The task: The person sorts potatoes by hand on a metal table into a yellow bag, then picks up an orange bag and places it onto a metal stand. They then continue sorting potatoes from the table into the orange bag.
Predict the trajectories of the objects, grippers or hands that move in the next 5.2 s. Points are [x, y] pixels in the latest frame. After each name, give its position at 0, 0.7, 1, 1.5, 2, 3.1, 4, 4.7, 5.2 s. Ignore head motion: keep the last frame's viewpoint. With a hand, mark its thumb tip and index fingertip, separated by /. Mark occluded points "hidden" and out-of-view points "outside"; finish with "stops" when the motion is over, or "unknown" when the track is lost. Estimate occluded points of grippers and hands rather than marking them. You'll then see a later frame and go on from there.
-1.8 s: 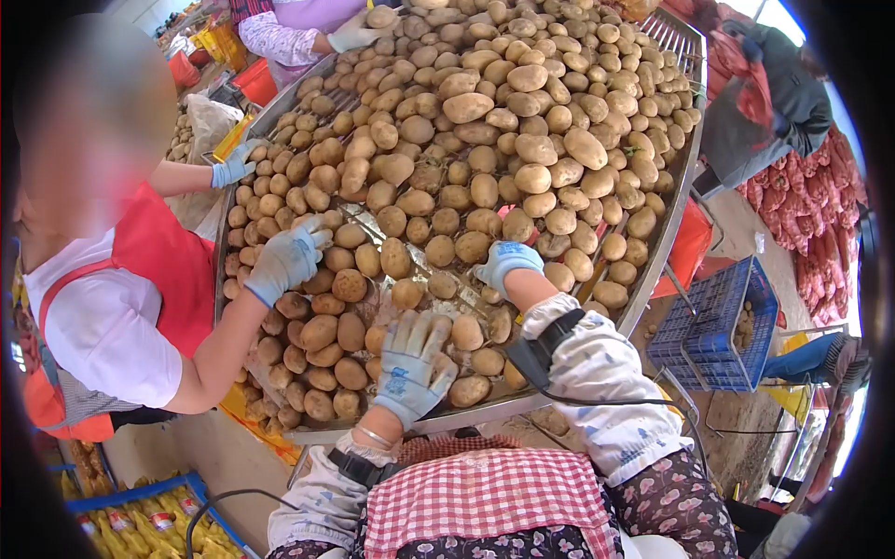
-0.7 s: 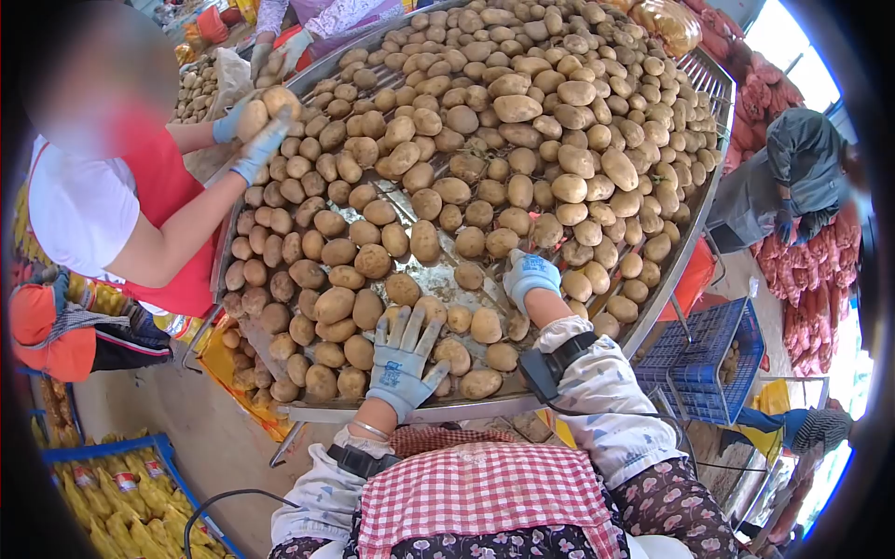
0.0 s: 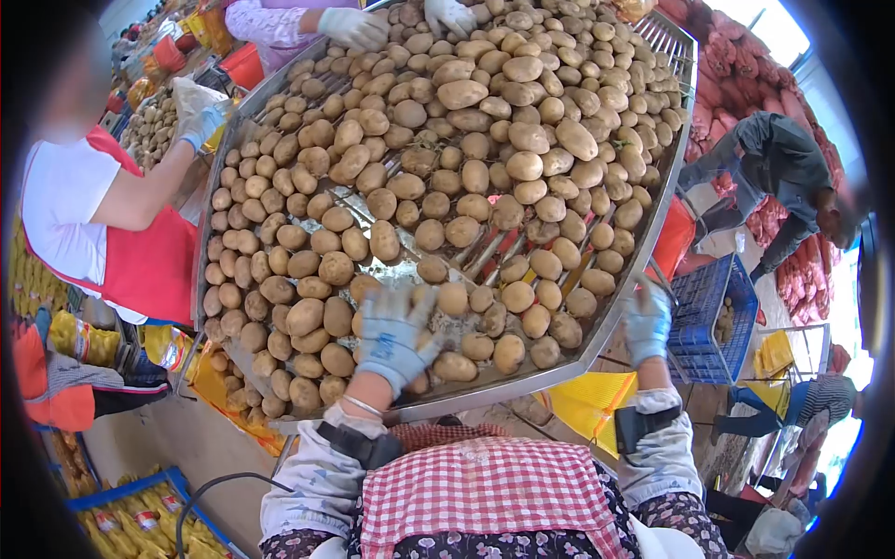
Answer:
pair of large potatoes: hidden hidden hidden hidden hidden [575, 150] [657, 348] hidden hidden
left hand: [436, 337]/[432, 300] [356, 355]/[337, 317] unknown
right hand: [626, 295]/[636, 276] [503, 261]/[503, 252] [538, 222]/[535, 214] [651, 301]/[669, 280] [562, 237]/[575, 211] [551, 172]/[558, 144] [684, 341]/[648, 332] [609, 292]/[619, 269] [505, 200]/[510, 183]

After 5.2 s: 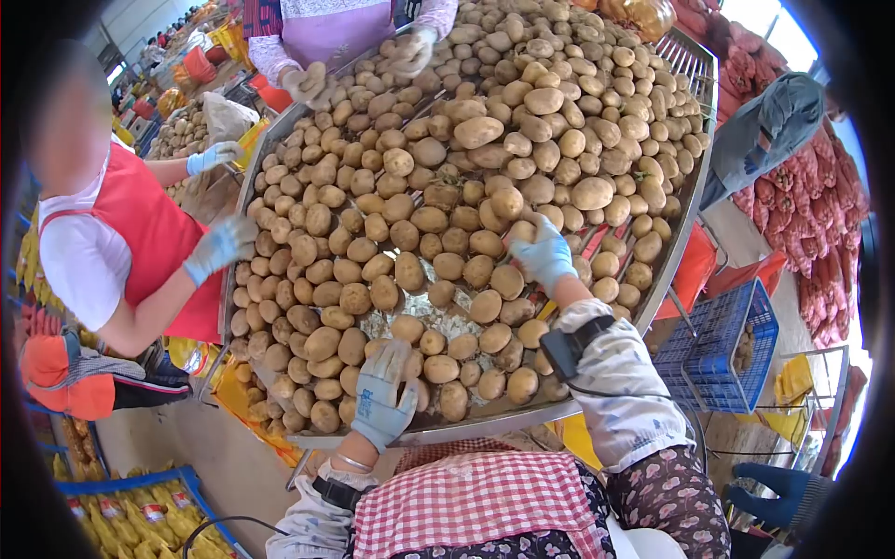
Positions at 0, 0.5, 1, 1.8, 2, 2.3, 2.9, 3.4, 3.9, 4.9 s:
handful of large potatoes: [520, 233] [486, 315] [482, 311] [429, 277] [441, 264] [425, 265] [409, 268] [419, 273] [368, 329] [523, 391]
oval yellowish potato: hidden hidden hidden hidden hidden hidden hidden [526, 267] [481, 289] hidden
left hand: [417, 386]/[408, 346] [483, 326]/[489, 277] [455, 286]/[479, 283] [420, 244]/[451, 248] [422, 243]/[458, 246] [409, 256]/[447, 262] [366, 258]/[415, 249] [385, 267]/[424, 265] [348, 313]/[382, 309] [546, 365]/[544, 397]
right hand: [523, 237]/[530, 219] [518, 287]/[475, 292] [511, 283]/[458, 303] [492, 258]/[516, 221] [490, 233]/[496, 199] [531, 234]/[554, 195] [477, 220]/[503, 202] [533, 238]/[516, 234] [461, 252]/[469, 247] [659, 394]/[666, 384]

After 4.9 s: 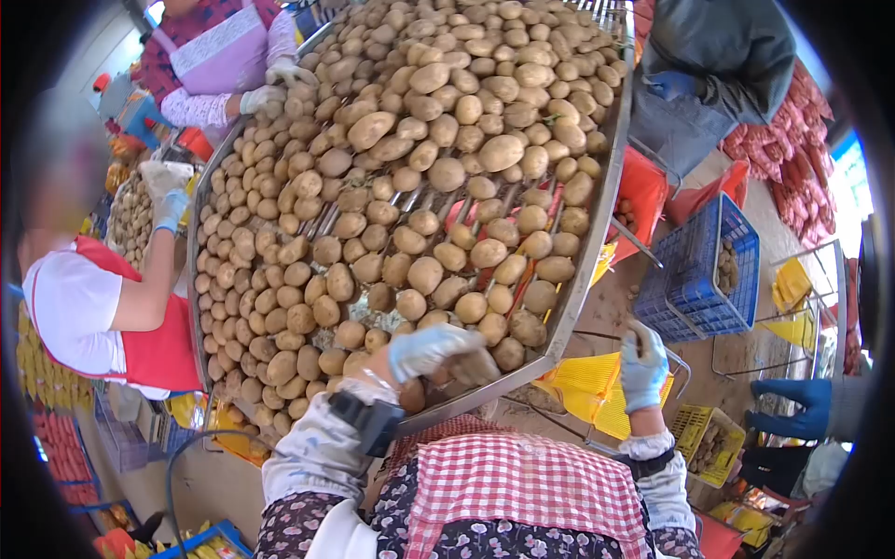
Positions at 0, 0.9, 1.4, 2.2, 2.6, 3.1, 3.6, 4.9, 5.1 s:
handful of small potatoes: hidden hidden hidden hidden hidden [346, 257] [258, 269] [533, 283] [641, 262]
left hand: [476, 338]/[488, 370] [381, 336]/[380, 326] [375, 316]/[376, 278] [270, 279]/[261, 263] [270, 269]/[270, 249] [271, 276]/[269, 263] [249, 304]/[245, 286] [497, 249]/[512, 239] [618, 214]/[628, 222]
right hand: [624, 338]/[630, 326] [424, 345]/[424, 336] [424, 362]/[426, 350] [344, 266]/[343, 257] [358, 287]/[352, 269] [351, 217]/[326, 243] [254, 277]/[259, 254] [566, 266]/[536, 261] [667, 252]/[639, 240]

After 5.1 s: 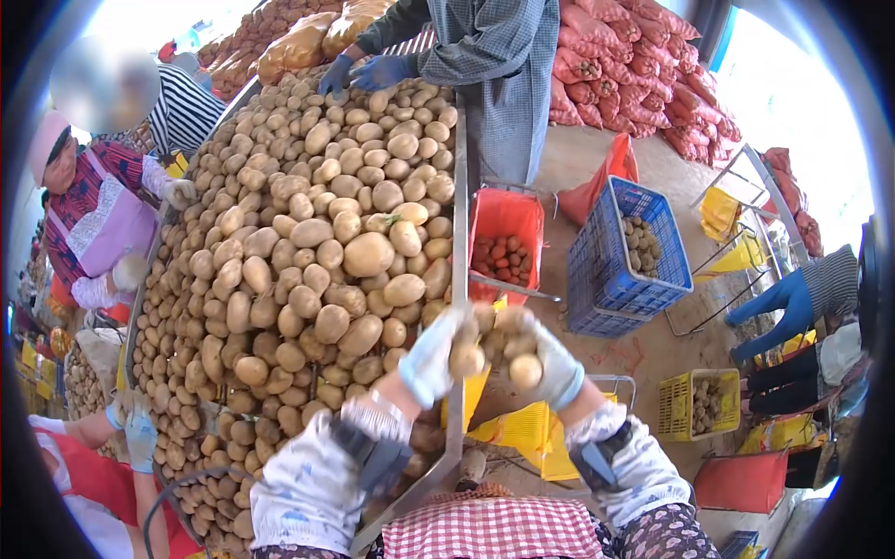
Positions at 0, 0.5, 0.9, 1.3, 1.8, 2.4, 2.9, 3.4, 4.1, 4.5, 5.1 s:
long tan potato: hidden hidden hidden hidden hidden hidden hidden hidden [270, 401] [306, 440] [495, 452]
left hand: [454, 308]/[474, 304] [356, 429]/[353, 409] [291, 509]/[247, 492] [299, 549]/[278, 526] [248, 523]/[231, 509] [239, 514]/[227, 497] [254, 538]/[222, 526] [264, 524]/[243, 507] [258, 514]/[231, 489] [262, 501]/[235, 478] [301, 527]/[270, 502]
right hand: [519, 326]/[490, 319] [542, 346]/[541, 331] [349, 492]/[315, 463] [304, 484]/[279, 468] [271, 468]/[258, 448] [254, 484]/[255, 487] [240, 474]/[239, 484] [311, 457]/[320, 449] [273, 402]/[279, 380] [282, 405]/[287, 402] [486, 416]/[472, 416]

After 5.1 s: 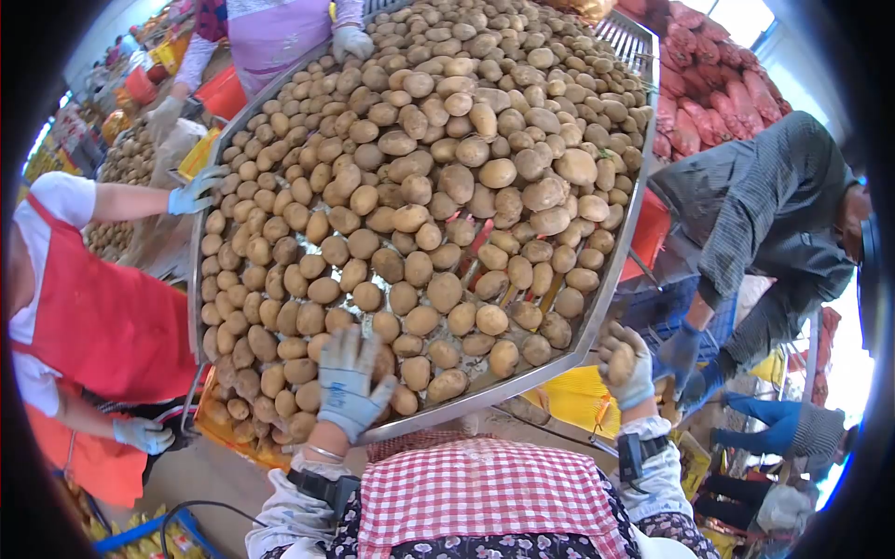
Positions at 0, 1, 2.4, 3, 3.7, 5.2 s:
large round potato: hidden [434, 292] [436, 401] [458, 404] [445, 400] [526, 335]
left hand: [385, 376]/[367, 334] [388, 429]/[365, 405] [404, 396]/[422, 373] [492, 417]/[448, 371] [416, 407]/[440, 362] [350, 334]/[322, 309]
right hand: [625, 332]/[612, 327] [433, 309]/[426, 275] [442, 386]/[416, 389] [475, 363]/[447, 368] [458, 355]/[439, 360] [559, 321]/[511, 323]

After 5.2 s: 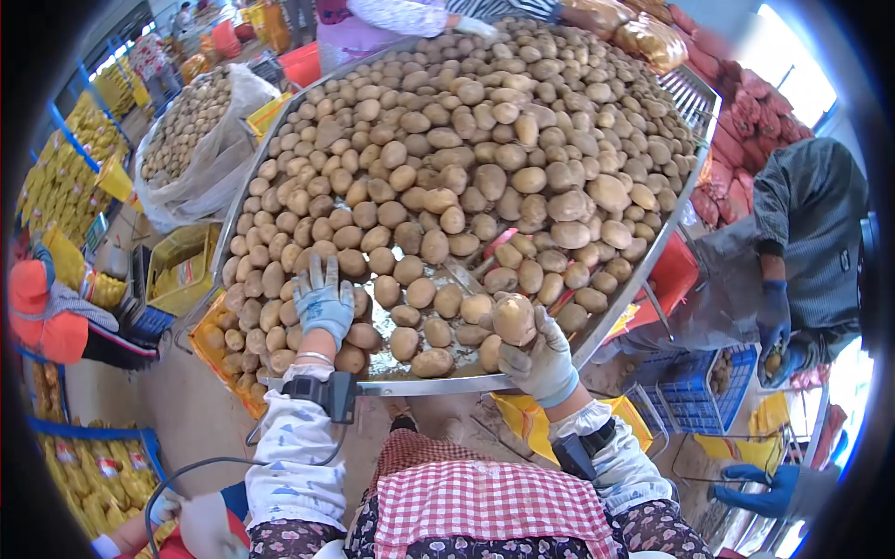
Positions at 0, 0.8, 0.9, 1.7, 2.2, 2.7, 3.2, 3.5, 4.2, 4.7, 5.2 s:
rough tan potato: hidden hidden hidden [485, 177] [534, 253] [615, 438] hidden hidden hidden hidden hidden
left hand: [356, 291]/[338, 262] [376, 353]/[358, 314] [357, 355]/[338, 315] [358, 315]/[343, 277] [359, 313]/[346, 278] [362, 310]/[349, 277] [369, 294]/[355, 255] [363, 316]/[351, 280] [315, 279]/[299, 247] [361, 336]/[335, 303] [349, 332]/[328, 304]
right hand: [548, 311]/[502, 305] [618, 395]/[620, 389] [578, 345]/[579, 337] [480, 200]/[479, 163] [564, 244]/[538, 227] [631, 441]/[636, 437] [492, 316]/[510, 275] [464, 310]/[475, 264] [463, 300]/[483, 264] [458, 308]/[473, 269] [447, 328]/[451, 284]

